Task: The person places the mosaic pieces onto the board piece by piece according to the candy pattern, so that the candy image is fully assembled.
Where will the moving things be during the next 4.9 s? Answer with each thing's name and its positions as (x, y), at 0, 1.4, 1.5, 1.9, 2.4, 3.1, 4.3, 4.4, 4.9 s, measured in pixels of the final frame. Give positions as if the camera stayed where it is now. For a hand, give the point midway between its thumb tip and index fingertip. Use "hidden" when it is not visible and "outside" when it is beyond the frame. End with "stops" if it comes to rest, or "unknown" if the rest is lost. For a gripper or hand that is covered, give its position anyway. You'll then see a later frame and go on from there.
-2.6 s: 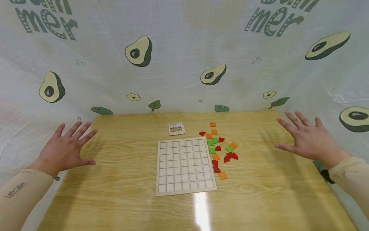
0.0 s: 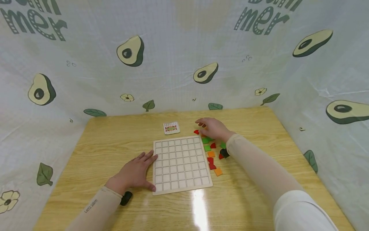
red quarter-circle tile: (197, 132) (197, 132) (197, 132) (198, 131) (195, 132) (166, 151) (157, 157) stops
right hand: (198, 128) (197, 134) (198, 133) (198, 132) (194, 134) (164, 153) (157, 158) (157, 158) (160, 156)

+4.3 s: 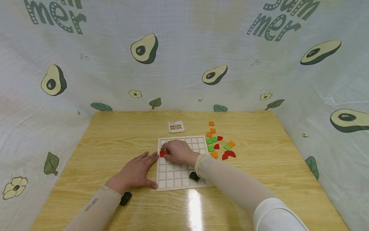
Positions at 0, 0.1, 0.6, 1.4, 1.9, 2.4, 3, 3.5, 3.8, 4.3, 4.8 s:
red quarter-circle tile: (217, 147) (217, 147) (217, 147) (217, 147) (217, 147) (217, 147) (217, 147) (219, 146) (216, 145) (191, 146) (171, 153)
right hand: (162, 155) (162, 155) (165, 153) (222, 144) (231, 153) (219, 149) (219, 149) (221, 147) (217, 147) (191, 148) (171, 154)

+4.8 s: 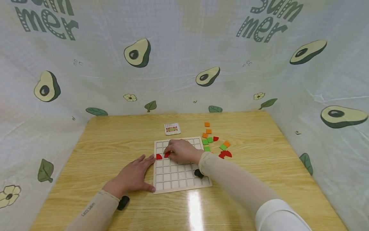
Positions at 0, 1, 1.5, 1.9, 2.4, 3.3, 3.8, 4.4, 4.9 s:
orange square tile: (227, 144) (227, 144) (227, 144) (227, 144) (227, 144) (226, 143) (227, 143) (229, 143) (214, 141)
right hand: (167, 156) (166, 157) (176, 152) (209, 143) (232, 145) (229, 144) (229, 145) (231, 144) (214, 143)

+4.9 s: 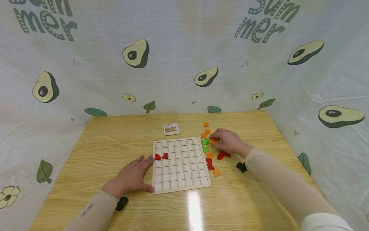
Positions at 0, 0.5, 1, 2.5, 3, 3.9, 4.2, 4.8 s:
orange square tile: (213, 141) (182, 148) (172, 155) stops
right hand: (213, 143) (182, 149) (172, 156) (206, 147) (212, 156) (213, 157) (214, 156) (216, 154)

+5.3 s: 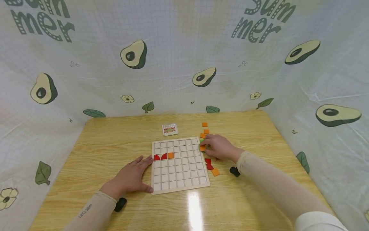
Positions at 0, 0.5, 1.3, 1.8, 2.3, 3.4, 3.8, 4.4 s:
orange square tile: (203, 148) (179, 153) stops
right hand: (203, 149) (179, 153) (177, 155) (177, 156) (186, 151) (221, 145) (222, 147) (226, 153)

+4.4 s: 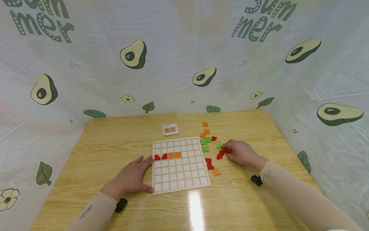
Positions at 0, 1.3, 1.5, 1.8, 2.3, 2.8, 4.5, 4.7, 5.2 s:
red quarter-circle tile: (227, 151) (228, 150) (228, 151) (228, 152) (228, 152) (228, 150) (184, 154) stops
right hand: (226, 153) (229, 153) (229, 154) (229, 154) (229, 154) (228, 152) (183, 155) (183, 155) (191, 152)

